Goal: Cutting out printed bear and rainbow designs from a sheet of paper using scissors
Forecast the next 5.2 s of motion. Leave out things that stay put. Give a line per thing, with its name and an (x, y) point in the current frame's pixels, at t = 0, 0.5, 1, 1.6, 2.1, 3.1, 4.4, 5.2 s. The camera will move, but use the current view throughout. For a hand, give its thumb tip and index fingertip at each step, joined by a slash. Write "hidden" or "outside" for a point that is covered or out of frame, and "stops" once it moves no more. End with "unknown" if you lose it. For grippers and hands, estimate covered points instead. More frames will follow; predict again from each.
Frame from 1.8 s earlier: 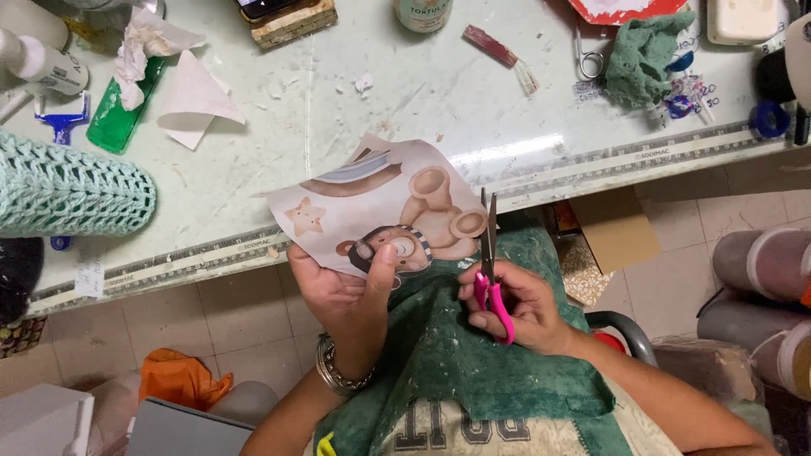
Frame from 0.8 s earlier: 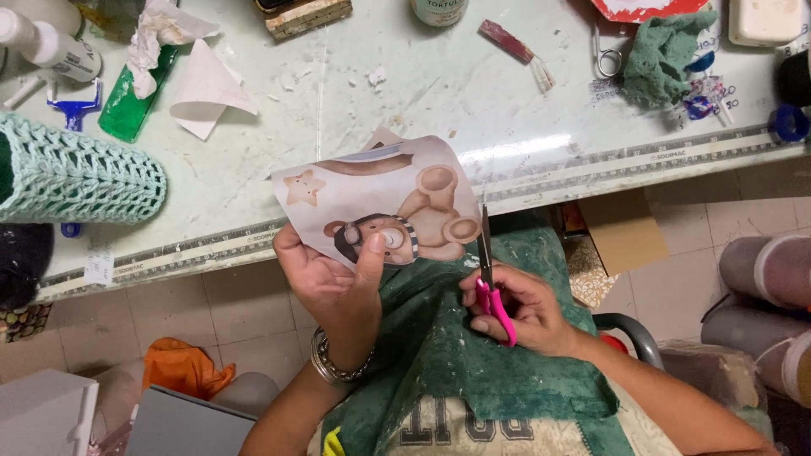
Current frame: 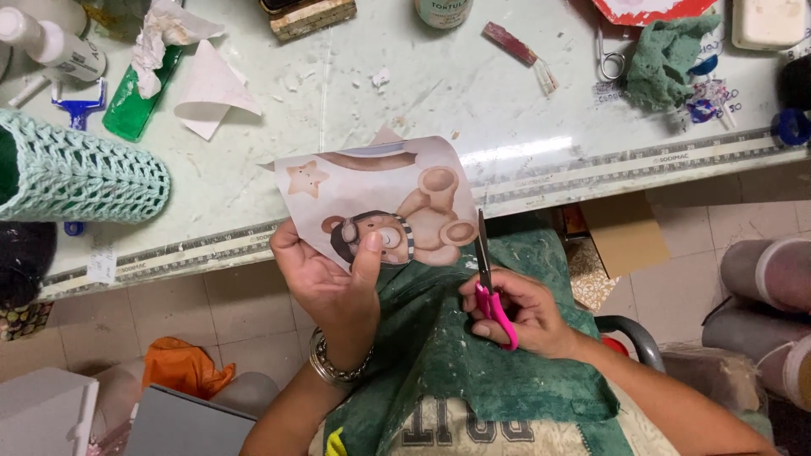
paper sheet printed with bear and rainbow: (379, 201) (373, 199) (374, 201) (371, 197) (374, 187) (387, 178) (391, 180) (419, 193)
pink-handled scissors: (488, 282) (482, 288) (483, 288) (481, 292) (479, 293) (485, 283) (491, 279) (517, 263)
left hand: (373, 232)/(306, 215) (360, 230)/(295, 210) (361, 229)/(294, 212) (354, 225)/(286, 206) (350, 209)/(280, 189) (405, 224)/(385, 215) (408, 231)/(346, 204) (437, 248)/(425, 220)
right hand: (470, 329)/(466, 296) (467, 333)/(463, 302) (468, 333)/(463, 303) (467, 339)/(463, 311) (466, 344)/(462, 311) (477, 331)/(465, 290) (483, 333)/(468, 282) (504, 332)/(483, 263)

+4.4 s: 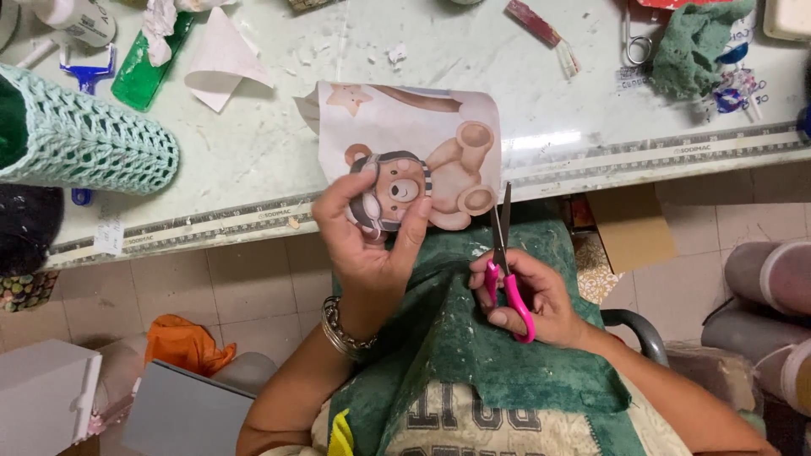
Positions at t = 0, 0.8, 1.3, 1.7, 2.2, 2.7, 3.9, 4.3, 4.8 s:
paper sheet printed with bear and rainbow: (408, 155) (434, 170) (453, 181) (459, 196) (463, 200) (466, 202) (456, 317) (455, 300) (463, 289)
pink-handled scissors: (502, 263) (529, 247) (555, 239) (554, 242) (557, 245) (556, 246) (550, 304) (541, 299) (538, 287)
left hand: (422, 208)/(361, 178) (451, 228)/(439, 199) (469, 261)/(454, 219) (473, 267)/(466, 233) (475, 269)/(468, 234) (476, 269)/(466, 231) (503, 284)/(504, 277) (507, 261)/(514, 257) (510, 254)/(510, 250)
right hand: (491, 317)/(478, 266) (514, 316)/(495, 247) (515, 300)/(517, 215) (517, 302)/(524, 215) (516, 303)/(526, 212) (514, 299)/(526, 218) (531, 356)/(525, 286) (527, 352)/(519, 293) (521, 336)/(518, 289)

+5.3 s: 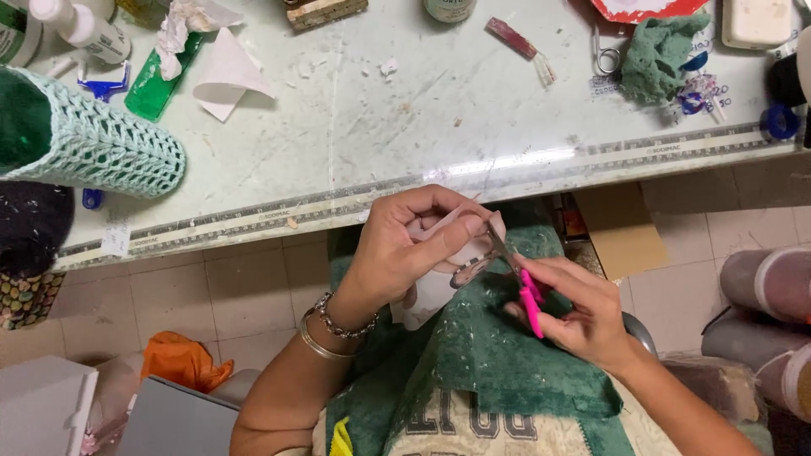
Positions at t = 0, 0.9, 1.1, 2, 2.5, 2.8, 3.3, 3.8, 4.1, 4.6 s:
paper sheet printed with bear and rainbow: (440, 271) (439, 271) (440, 271) (438, 274) (440, 274) (439, 274) (438, 274) (437, 263) (445, 269) (497, 180)
pink-handled scissors: (518, 274) (516, 276) (516, 275) (516, 274) (515, 274) (515, 274) (514, 274) (572, 262) (527, 291) (574, 228)
left hand: (475, 213)/(481, 212) (481, 217)/(483, 218) (487, 219)/(487, 222) (487, 224)/(482, 227) (486, 224)/(481, 227) (487, 225)/(481, 228) (486, 226)/(480, 228) (485, 226)/(481, 224) (497, 234)/(497, 225) (439, 244)/(386, 167)
right hand: (507, 304)/(512, 260) (510, 321)/(505, 275) (509, 317)/(504, 272) (504, 316)/(501, 270) (503, 315)/(501, 270) (502, 315)/(502, 270) (502, 314)/(501, 272) (553, 332)/(536, 255) (534, 348)/(498, 274) (551, 307)/(539, 196)

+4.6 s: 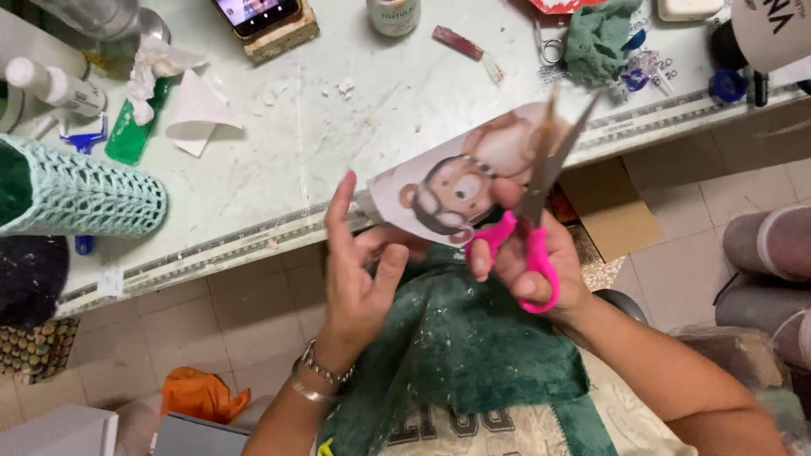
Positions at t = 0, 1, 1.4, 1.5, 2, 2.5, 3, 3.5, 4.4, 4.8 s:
paper sheet printed with bear and rainbow: (454, 177) (385, 182) (381, 186) (382, 187) (371, 178) (383, 187) (390, 183) (379, 187) (418, 200) (420, 201)
pink-handled scissors: (531, 213) (532, 283) (534, 287) (534, 287) (537, 295) (530, 283) (535, 278) (547, 286) (525, 277) (526, 277)
left hand: (400, 243)/(348, 178) (391, 216)/(357, 170) (384, 214)/(348, 169) (385, 215)/(351, 168) (382, 214)/(347, 172) (392, 221)/(359, 174) (396, 221)/(365, 173) (386, 216)/(352, 172) (421, 236)/(391, 189) (425, 238)/(396, 191)
right hand: (518, 290)/(497, 187) (556, 331)/(519, 284) (557, 333)/(516, 292) (558, 334)/(516, 293) (568, 343)/(522, 305) (557, 327)/(510, 291) (556, 320)/(512, 284) (578, 329)/(529, 297) (545, 326)/(505, 280) (543, 326)/(506, 277)

